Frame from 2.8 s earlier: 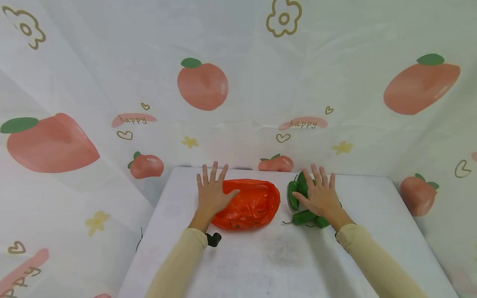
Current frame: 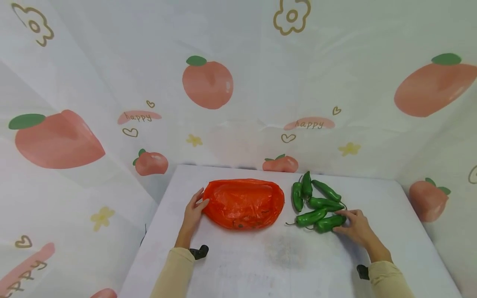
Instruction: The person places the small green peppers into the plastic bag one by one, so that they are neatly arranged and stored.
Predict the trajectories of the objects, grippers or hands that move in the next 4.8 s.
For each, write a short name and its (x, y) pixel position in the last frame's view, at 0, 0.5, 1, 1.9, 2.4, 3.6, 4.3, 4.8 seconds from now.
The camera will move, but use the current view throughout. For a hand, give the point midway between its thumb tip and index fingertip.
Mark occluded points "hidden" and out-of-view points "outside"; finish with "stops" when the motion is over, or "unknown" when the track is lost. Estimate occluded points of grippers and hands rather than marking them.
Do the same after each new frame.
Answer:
small green pepper: (330, 223) (328, 224) (326, 227) (323, 217) (312, 203) (277, 184) (263, 182) (250, 184)
left hand: (203, 195) (202, 196) (202, 196) (205, 201) stops
right hand: (335, 223) (335, 227) (336, 233) (334, 221) (320, 207) (286, 185) (270, 183) (257, 184)

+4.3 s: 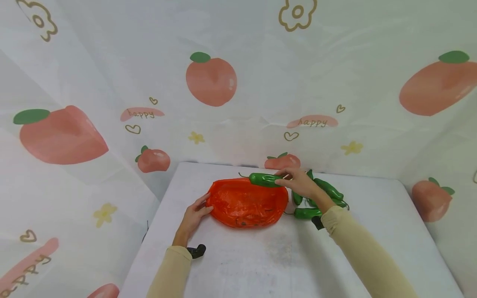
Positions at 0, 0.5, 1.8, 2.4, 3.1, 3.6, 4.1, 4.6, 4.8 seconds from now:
small green pepper: (266, 180) (254, 182) (235, 193) (238, 197) stops
right hand: (273, 181) (260, 182) (241, 193) (245, 196) (244, 196) (241, 194) (241, 191) (246, 191) (247, 191)

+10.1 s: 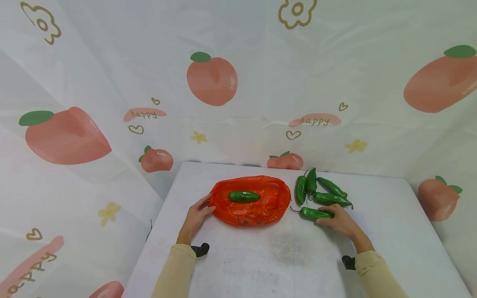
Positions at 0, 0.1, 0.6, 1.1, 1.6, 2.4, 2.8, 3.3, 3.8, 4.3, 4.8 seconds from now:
small green pepper: (315, 214) (316, 214) (321, 209) (321, 202) (315, 195) (295, 186) (283, 186) (270, 188) (261, 191) (253, 191) (243, 192)
right hand: (317, 216) (318, 216) (324, 210) (325, 203) (320, 196) (304, 187) (291, 187) (278, 188) (268, 190) (259, 189) (251, 189)

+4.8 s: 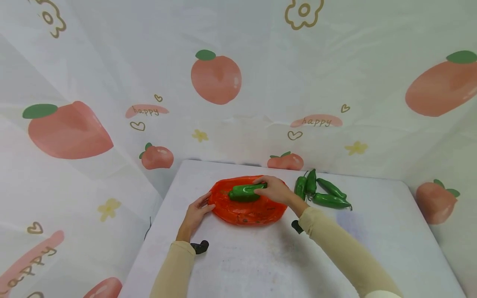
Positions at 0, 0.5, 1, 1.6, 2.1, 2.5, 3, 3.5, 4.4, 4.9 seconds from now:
small green pepper: (248, 190) (242, 188) (239, 191) (238, 200) (238, 200) stops
right hand: (252, 189) (245, 187) (241, 190) (242, 198) (244, 199) (246, 202) (248, 202) (241, 193) (236, 189) (244, 188)

